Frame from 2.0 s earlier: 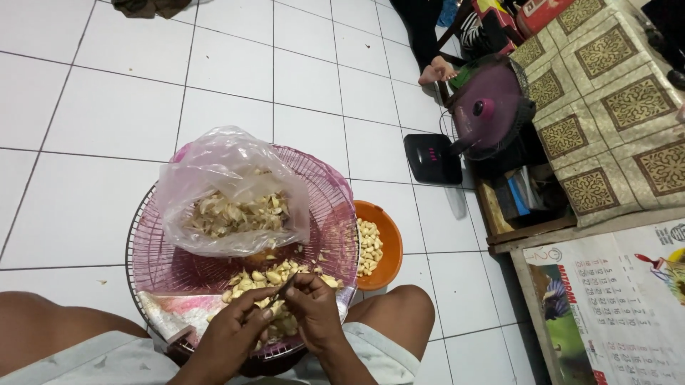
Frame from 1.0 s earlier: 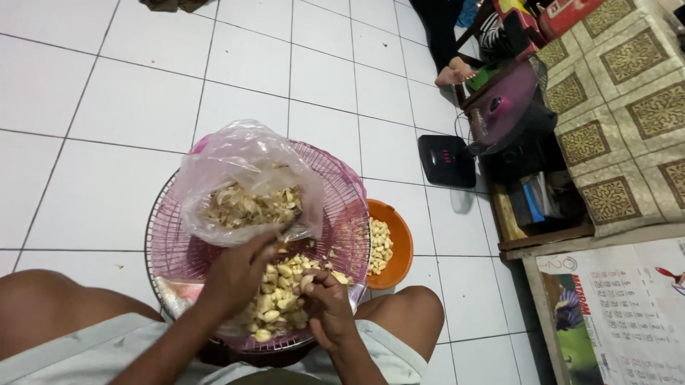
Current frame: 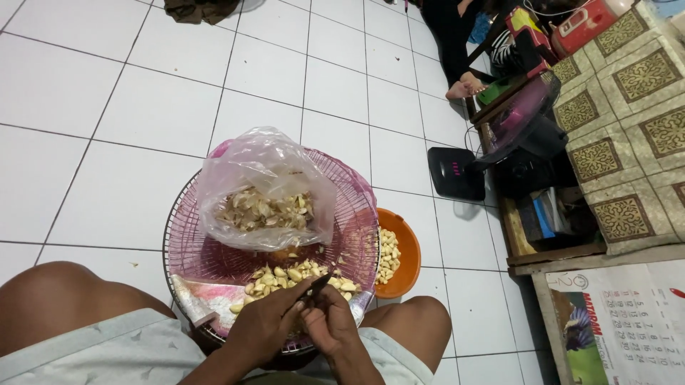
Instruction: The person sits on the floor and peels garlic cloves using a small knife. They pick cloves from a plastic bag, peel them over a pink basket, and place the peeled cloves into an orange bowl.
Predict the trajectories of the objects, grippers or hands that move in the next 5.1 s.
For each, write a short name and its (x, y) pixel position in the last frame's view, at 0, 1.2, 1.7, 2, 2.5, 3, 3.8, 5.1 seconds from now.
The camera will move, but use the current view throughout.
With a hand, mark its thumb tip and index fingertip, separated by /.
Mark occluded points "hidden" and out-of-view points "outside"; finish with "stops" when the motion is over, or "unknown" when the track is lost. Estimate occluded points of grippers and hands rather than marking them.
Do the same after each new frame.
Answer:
small dark knife: (317, 287) (299, 284) (305, 291) (307, 286) (299, 290) (308, 299) (309, 303) (302, 291)
garlic clove: (315, 297) (304, 288) (309, 299) (307, 295) (310, 293) (312, 301) (312, 307) (319, 291)
left hand: (301, 307)/(312, 277) (292, 294)/(300, 280) (297, 299)/(312, 301) (298, 298)/(306, 287) (294, 301)/(301, 277) (298, 311)/(305, 292) (298, 320)/(312, 297) (293, 304)/(302, 284)
right hand: (316, 285)/(314, 287) (303, 292)/(310, 288) (317, 303)/(318, 298) (313, 297)/(318, 290) (309, 301)/(316, 285) (309, 304)/(321, 278) (312, 309)/(323, 272) (326, 289)/(316, 285)

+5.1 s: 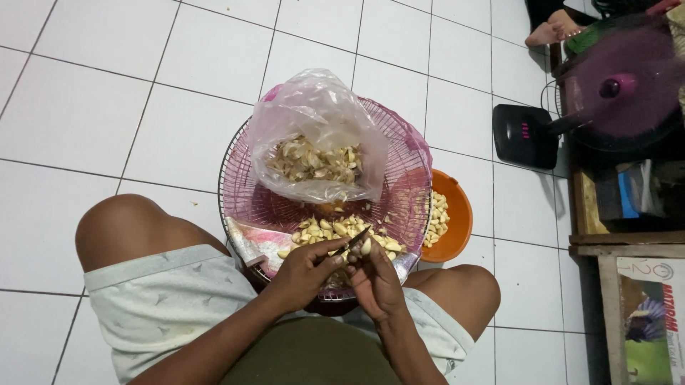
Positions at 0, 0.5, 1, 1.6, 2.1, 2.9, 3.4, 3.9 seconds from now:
small dark knife: (350, 244) (337, 226) (308, 134) (315, 218) (332, 232) (336, 240) stops
garlic clove: (366, 246) (368, 244) (463, 212) hidden hidden hidden hidden hidden
left hand: (341, 255)/(350, 237) (330, 241)/(340, 220) (311, 141)/(304, 132) (310, 245)/(320, 209) (321, 249)/(332, 226) (331, 256)/(337, 232) (323, 255)/(331, 235) (322, 256)/(332, 239)
right hand: (374, 245)/(364, 239) (376, 246)/(363, 233) (462, 215)/(473, 205) (334, 214)/(335, 207) (338, 235)/(341, 228) (340, 242)/(342, 234) (344, 245)/(344, 236) (345, 247)/(340, 242)

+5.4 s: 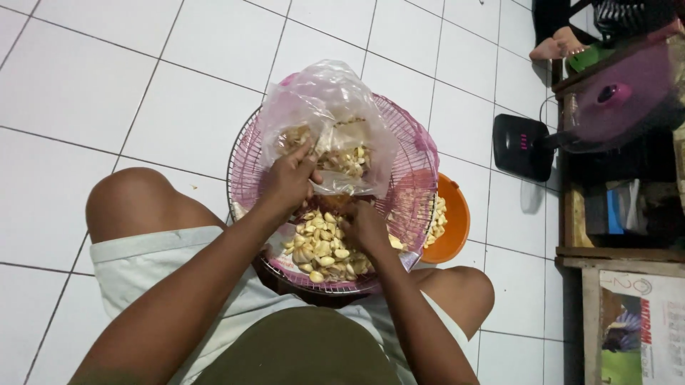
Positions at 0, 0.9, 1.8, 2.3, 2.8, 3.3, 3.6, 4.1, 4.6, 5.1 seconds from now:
small dark knife: (314, 144) (307, 198) (307, 207) (319, 223) (335, 171) (366, 241) (360, 242) (356, 240) stops
garlic clove: hidden hidden hidden (353, 224) (380, 234) (371, 231) (372, 236) (364, 237) (359, 239) (355, 241)
left hand: (307, 158)/(305, 138) (300, 217)/(300, 186) (303, 223)/(308, 195) (309, 240)/(319, 219) (328, 197)/(336, 157) (353, 257)/(366, 229) (349, 260)/(361, 231) (346, 255)/(359, 228) (342, 251)/(355, 228) (338, 255)/(347, 238)
right hand: (339, 225)/(337, 216) (444, 212)/(454, 205) (329, 223)/(331, 222) (355, 230)/(358, 224) (378, 240)/(386, 224) (370, 236)/(376, 229) (366, 240)/(372, 231) (360, 243)/(364, 232) (356, 244)/(362, 235) (355, 241)/(353, 228)

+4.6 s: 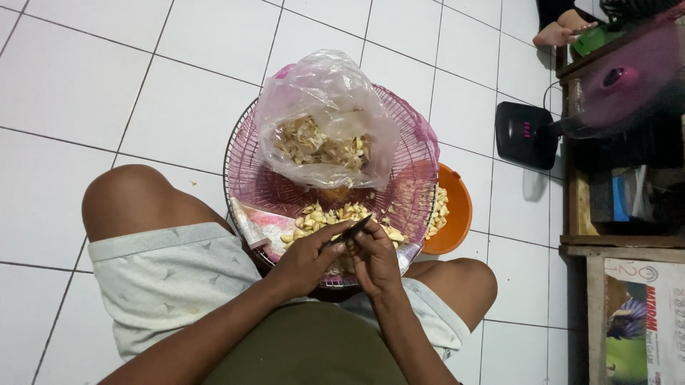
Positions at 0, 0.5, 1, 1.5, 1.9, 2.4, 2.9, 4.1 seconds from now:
small dark knife: (352, 230) (351, 229) (350, 231) (347, 225) (356, 230) (348, 188) (334, 162) (360, 232)
garlic clove: (359, 230) (354, 233) (351, 237) (353, 232) (358, 238) (429, 224) hidden hidden
left hand: (340, 243)/(353, 219) (337, 246)/(346, 229) (339, 248)/(347, 222) (335, 240)/(346, 223) (344, 245)/(356, 227) (351, 201)/(358, 186) (333, 180)/(325, 143) (351, 249)/(359, 223)
right hand: (356, 235)/(362, 226) (355, 233)/(352, 219) (344, 238)/(349, 228) (360, 239)/(357, 227) (361, 245)/(358, 237) (426, 226)/(428, 222) (395, 242)/(391, 228) (359, 236)/(369, 233)

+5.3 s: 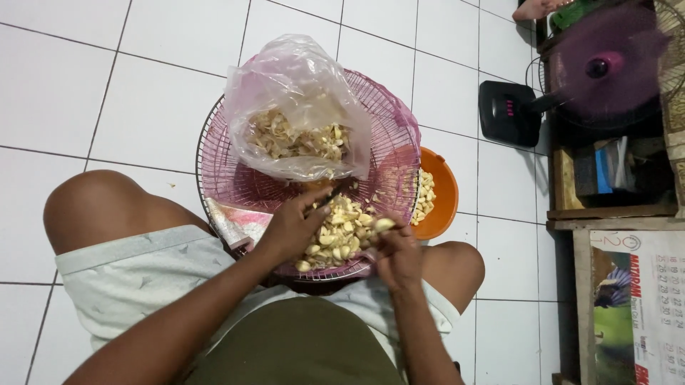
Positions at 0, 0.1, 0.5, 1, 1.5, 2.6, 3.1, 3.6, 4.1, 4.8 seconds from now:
small dark knife: (330, 196) (332, 175) (302, 134) (314, 181) (333, 219) (311, 187) (312, 172) (347, 224) (334, 217) (336, 222)
garlic clove: (383, 225) (416, 214) hidden hidden hidden hidden hidden hidden hidden hidden
garlic clove: hidden hidden hidden (341, 210) (345, 223) hidden hidden hidden hidden hidden
garlic clove: hidden hidden hidden hidden hidden hidden hidden (354, 209) (348, 217) (343, 224)
left hand: (326, 213)/(331, 193) (324, 201)/(328, 184) (305, 153)/(284, 114) (314, 208)/(313, 173) (324, 240)/(336, 208) (308, 208)/(315, 183) (314, 196)/(310, 160) (334, 246)/(342, 210) (326, 233)/(334, 213) (326, 238)/(334, 226)
right hand: (381, 235)/(385, 214) (411, 222)/(419, 205) (407, 200)/(412, 191) (339, 214)/(339, 203) (338, 222)/(335, 209) (424, 196)/(440, 178) (342, 219)/(340, 213) (351, 211)/(351, 204) (347, 219)/(349, 219) (349, 224)/(341, 216)

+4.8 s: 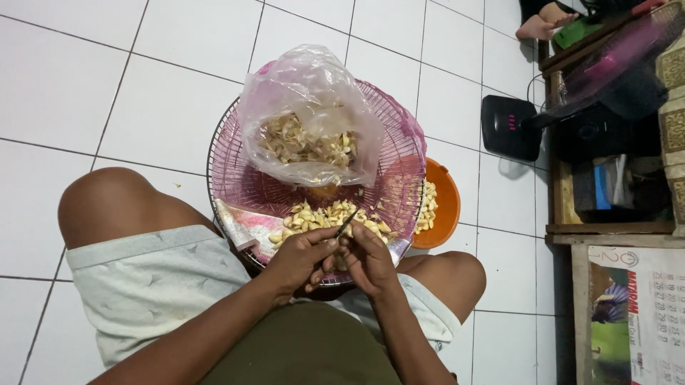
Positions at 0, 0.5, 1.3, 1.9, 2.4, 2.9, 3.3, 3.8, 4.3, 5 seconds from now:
small dark knife: (344, 227) (337, 223) (339, 233) (338, 227) (331, 228) (346, 236) (342, 235) (328, 220) (343, 232) (335, 232)
left hand: (334, 243)/(340, 231) (328, 241)/(335, 223) (332, 249)/(341, 228) (329, 246)/(337, 231) (324, 240)/(329, 221) (335, 256)/(344, 226) (331, 255)/(343, 228) (320, 239)/(328, 217) (333, 252)/(344, 229) (329, 244)/(335, 225)
right hand: (355, 230)/(347, 222) (351, 240)/(353, 228) (348, 235)/(351, 226) (346, 239)/(346, 230) (352, 232)/(350, 222) (344, 238)/(347, 231) (343, 241)/(344, 234) (350, 232)/(348, 221) (347, 237)/(356, 217) (350, 237)/(348, 225)

